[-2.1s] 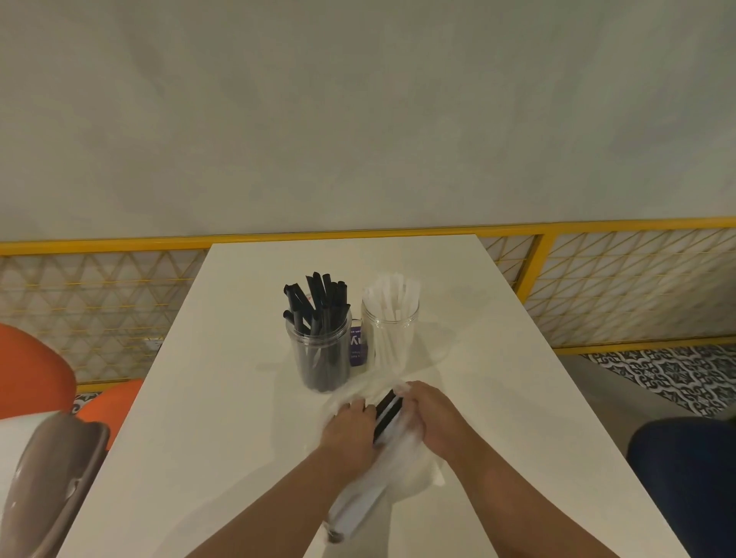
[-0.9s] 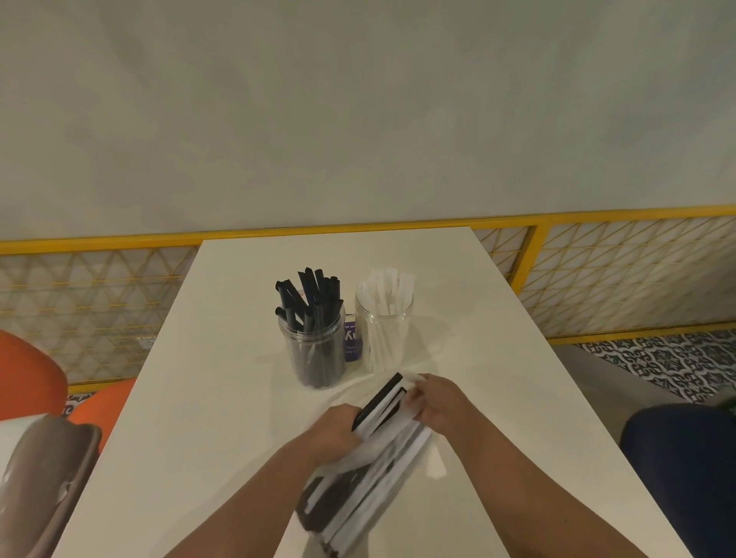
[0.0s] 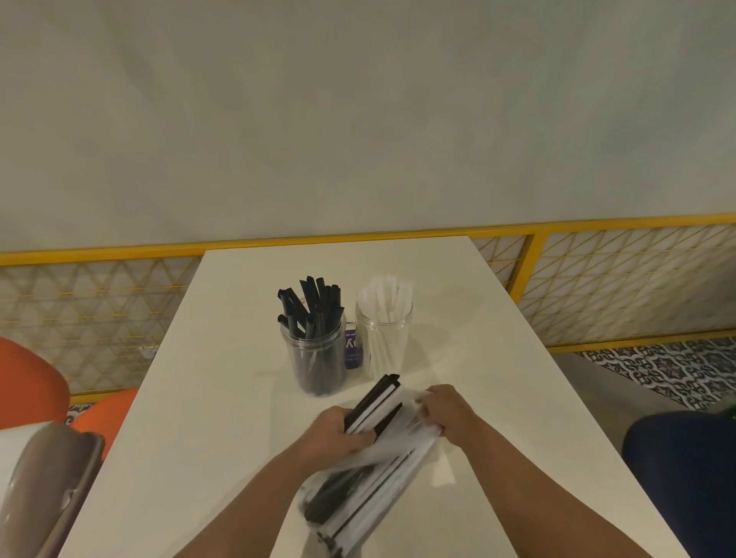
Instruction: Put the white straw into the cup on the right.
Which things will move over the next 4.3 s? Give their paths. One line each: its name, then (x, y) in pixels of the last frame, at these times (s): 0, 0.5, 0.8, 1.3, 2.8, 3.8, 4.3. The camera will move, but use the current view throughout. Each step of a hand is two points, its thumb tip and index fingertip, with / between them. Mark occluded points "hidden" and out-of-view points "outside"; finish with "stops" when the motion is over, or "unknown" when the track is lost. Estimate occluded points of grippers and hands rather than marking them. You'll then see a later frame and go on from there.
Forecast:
clear plastic bag of straws: (370, 474) (353, 449) stops
bunch of black and white straws: (354, 423) (345, 366) (348, 361) (343, 356) (318, 347) (304, 327) (299, 332)
few white straws: hidden hidden (370, 334) (390, 323) (394, 291) hidden hidden
few black straws: hidden hidden hidden hidden hidden (328, 286) (350, 277)
left hand: (375, 431)/(372, 423) (371, 356)/(378, 365) (376, 344)/(386, 339) (366, 335)/(362, 361) (331, 311)/(345, 329) (315, 289)/(335, 296) (322, 298)/(325, 322)
right hand: (427, 408)/(422, 408) (391, 371)/(391, 347) (369, 305)/(363, 315) (369, 270)/(367, 286) (386, 256)/(387, 245) (319, 235)/(314, 247) (293, 252)/(294, 255)

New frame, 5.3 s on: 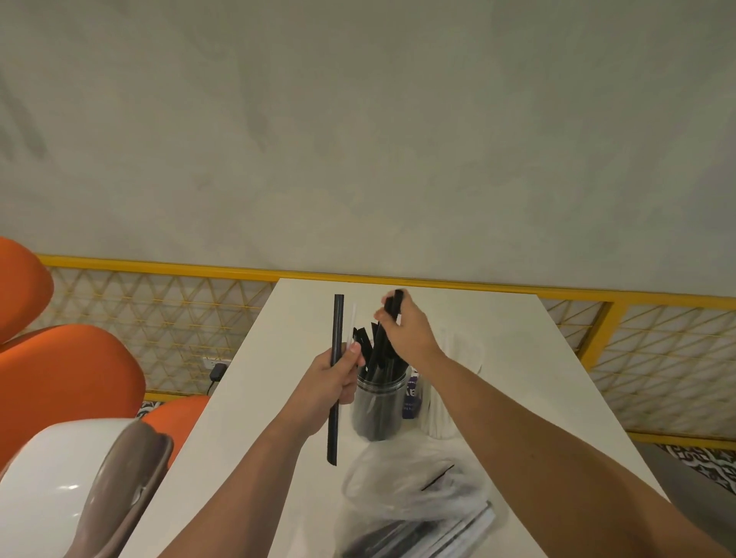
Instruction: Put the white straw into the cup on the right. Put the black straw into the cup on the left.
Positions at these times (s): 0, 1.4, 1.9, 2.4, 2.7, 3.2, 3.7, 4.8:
clear plastic bag of straws: (414, 502) (414, 502) (414, 502) (414, 502) (426, 539) (432, 548) outside (434, 547)
bunch of black and white straws: (336, 380) (367, 296) (375, 336) hidden hidden hidden hidden hidden
bunch of black and white straws: hidden hidden hidden hidden hidden (432, 498) (447, 519) (414, 497)
left hand: (358, 343)/(363, 366) (364, 270)/(380, 276) (377, 329)/(374, 328) (406, 386)/(415, 377) (424, 507)/(421, 507) (440, 508)/(418, 477) (454, 526)/(443, 492) (417, 509)/(408, 499)
right hand: (379, 311)/(381, 304) (464, 316)/(452, 314) (457, 332)/(447, 325) (428, 371)/(417, 374) (436, 479)/(467, 450) (462, 483)/(450, 476) (479, 487)/(457, 467) (446, 486)/(447, 478)

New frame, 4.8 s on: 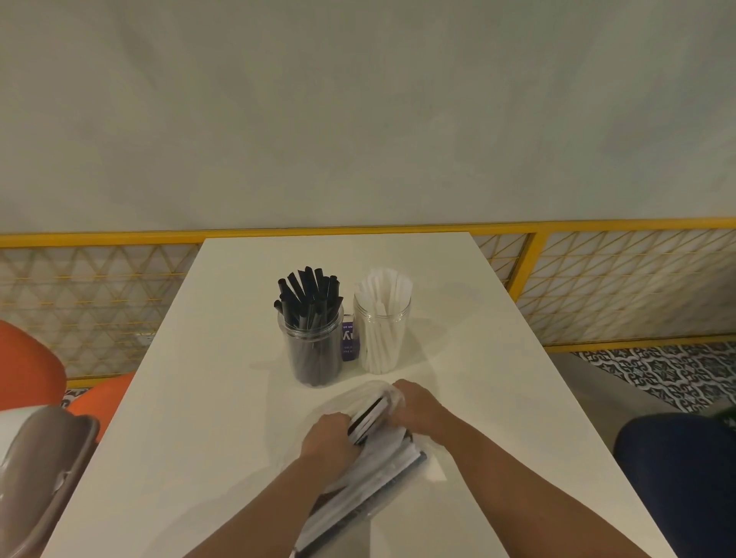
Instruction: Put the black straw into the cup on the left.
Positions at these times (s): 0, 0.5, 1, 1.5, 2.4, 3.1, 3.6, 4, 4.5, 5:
clear plastic bag of straws: (366, 466) (345, 457) (348, 446) (345, 431) stops
bunch of black and white straws: (357, 428) (342, 413) (335, 400) (332, 359) (326, 336) (306, 338) (262, 340) (262, 331) (272, 330) (298, 335)
few black straws: hidden hidden hidden hidden (372, 304) (360, 258) (338, 202) (323, 260) hidden hidden
left hand: (359, 438)/(351, 431) (346, 427)/(346, 417) (347, 409)/(351, 394) (359, 364)/(358, 357) (354, 317)/(354, 313) (337, 327)/(334, 328) (286, 315)/(278, 322) (283, 296)/(275, 315) (295, 292)/(293, 314) (317, 292)/(321, 306)
right hand: (384, 413)/(385, 406) (411, 409)/(405, 401) (401, 397)/(393, 389) (388, 376)/(383, 350) (381, 247)/(372, 253) (351, 202)/(344, 219) (368, 149)/(358, 148) (321, 221)/(319, 216) (308, 254)/(302, 247) (303, 277)/(310, 289)

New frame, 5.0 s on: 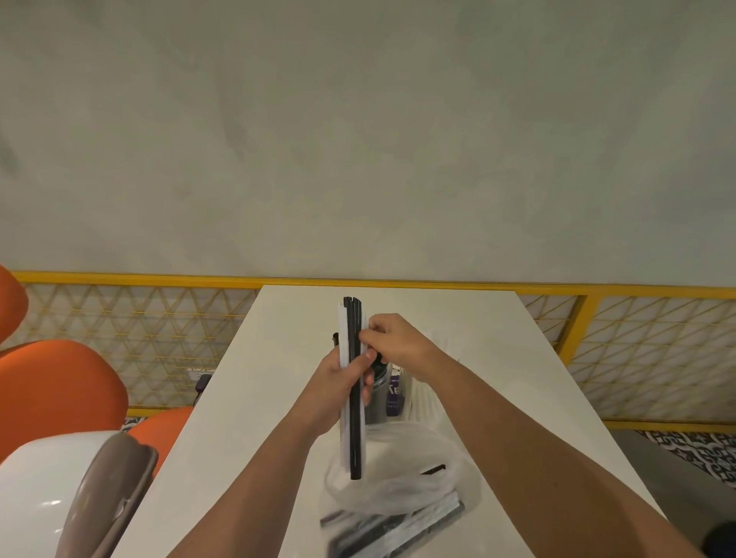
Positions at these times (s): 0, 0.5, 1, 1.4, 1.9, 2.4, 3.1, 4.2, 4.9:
bunch of black and white straws: (353, 387) (366, 381) (377, 381) (385, 383) (368, 375) (362, 375) (363, 375) (306, 374) (317, 375)
few white straws: hidden (399, 347) (404, 329) (416, 346) (465, 279) (455, 292) hidden hidden hidden
few black straws: hidden hidden hidden hidden hidden hidden hidden (387, 265) (366, 342)
left hand: (373, 346)/(376, 360) (389, 345)/(393, 352) (401, 359)/(393, 352) (418, 360)/(405, 359) (386, 335)/(382, 351) (380, 335)/(378, 349) (380, 334)/(378, 356) (320, 338)/(337, 346) (333, 338)/(348, 346)
right hand: (360, 332)/(367, 344) (412, 291)/(403, 297) (382, 326)/(394, 333) (409, 321)/(406, 321) (486, 240)/(472, 243) (467, 256)/(456, 259) (420, 301)/(424, 293) (405, 226)/(395, 229) (354, 334)/(365, 321)

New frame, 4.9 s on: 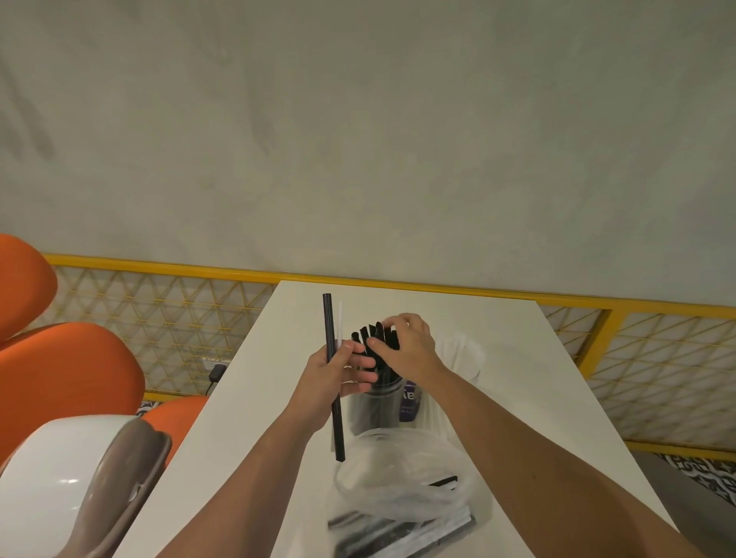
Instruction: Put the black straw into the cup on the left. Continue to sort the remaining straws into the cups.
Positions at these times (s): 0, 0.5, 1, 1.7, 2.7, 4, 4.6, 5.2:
clear plastic bag of straws: (403, 495) (403, 495) (403, 495) (403, 495) (403, 495) (434, 532) (427, 528) (411, 523)
bunch of black and white straws: (333, 376) (365, 367) (423, 277) hidden hidden hidden hidden hidden
single white straw: (338, 370) (369, 370) (326, 385) (373, 368) (460, 366) hidden hidden hidden
bunch of black and white straws: hidden hidden hidden hidden hidden (426, 500) (419, 500) (420, 470)
left hand: (351, 340)/(366, 349) (386, 345)/(378, 367) (342, 345)/(336, 368) (386, 335)/(400, 354) (449, 381)/(450, 354) (433, 515)/(420, 495) (418, 510)/(411, 489) (436, 496)/(434, 479)
right hand: (372, 337)/(383, 324) (366, 291)/(375, 301) (450, 226)/(452, 215) (388, 298)/(377, 294) (475, 342)/(464, 333) (458, 490)/(449, 467) (463, 483)/(468, 485) (465, 480)/(463, 485)

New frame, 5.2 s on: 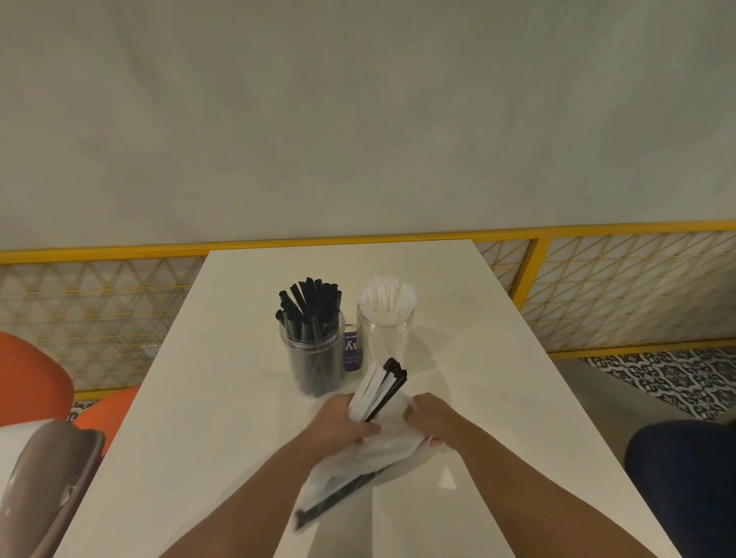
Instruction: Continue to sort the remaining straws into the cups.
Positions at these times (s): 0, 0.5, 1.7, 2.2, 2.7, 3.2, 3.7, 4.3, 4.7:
bunch of black and white straws: (363, 412) (351, 365) (313, 335) (263, 331) (272, 332) (276, 326) (291, 313) (310, 308) (323, 300)
few black straws: hidden hidden (351, 321) (343, 238) (329, 290) hidden hidden hidden hidden
left hand: (380, 431)/(378, 417) (381, 355)/(376, 359) (330, 310)/(339, 304) (273, 307)/(278, 306) (287, 304)/(298, 310) (286, 290)/(298, 307) (296, 266)/(309, 283) (308, 270)/(313, 277) (324, 270)/(327, 277)
right hand: (410, 412)/(409, 417) (385, 308)/(372, 316) (345, 266)/(343, 272) (365, 186)/(360, 180) (322, 260)/(324, 234) (289, 288)/(287, 286) (292, 306)/(299, 300) (315, 285)/(312, 300) (332, 275)/(334, 295)

